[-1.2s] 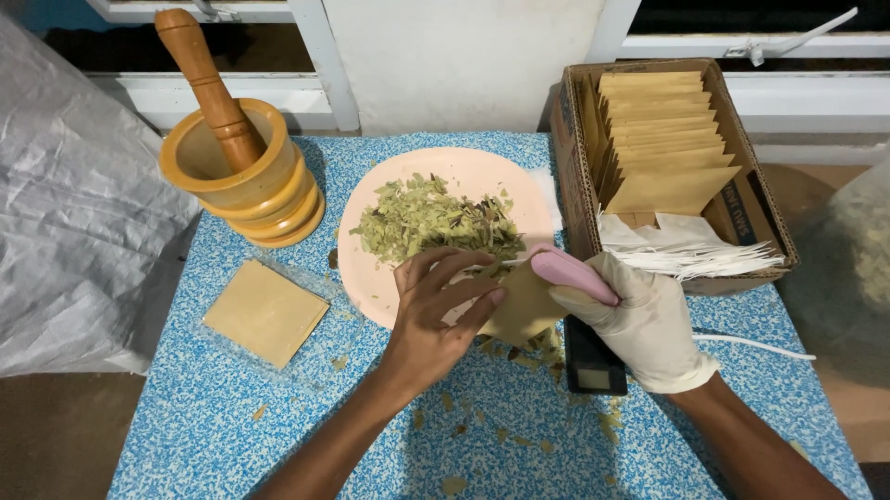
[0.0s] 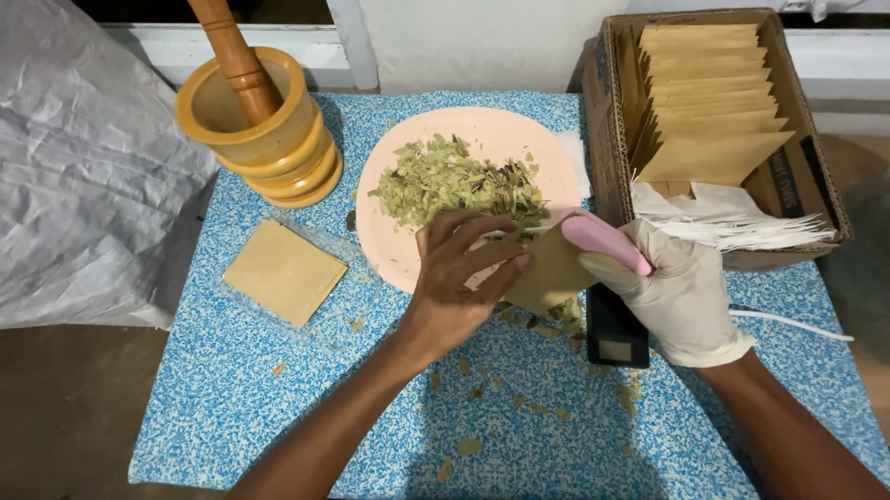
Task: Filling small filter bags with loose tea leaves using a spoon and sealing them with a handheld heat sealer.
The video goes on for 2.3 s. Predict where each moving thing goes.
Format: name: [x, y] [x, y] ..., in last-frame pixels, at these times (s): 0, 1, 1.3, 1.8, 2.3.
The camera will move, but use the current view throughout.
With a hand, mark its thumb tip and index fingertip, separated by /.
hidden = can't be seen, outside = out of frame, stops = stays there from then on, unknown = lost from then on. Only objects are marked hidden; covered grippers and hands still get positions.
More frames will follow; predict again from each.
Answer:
right hand: [587, 259]/[590, 248] [587, 258]/[614, 276] [586, 259]/[606, 269] [588, 259]/[619, 276] [585, 259]/[621, 276]

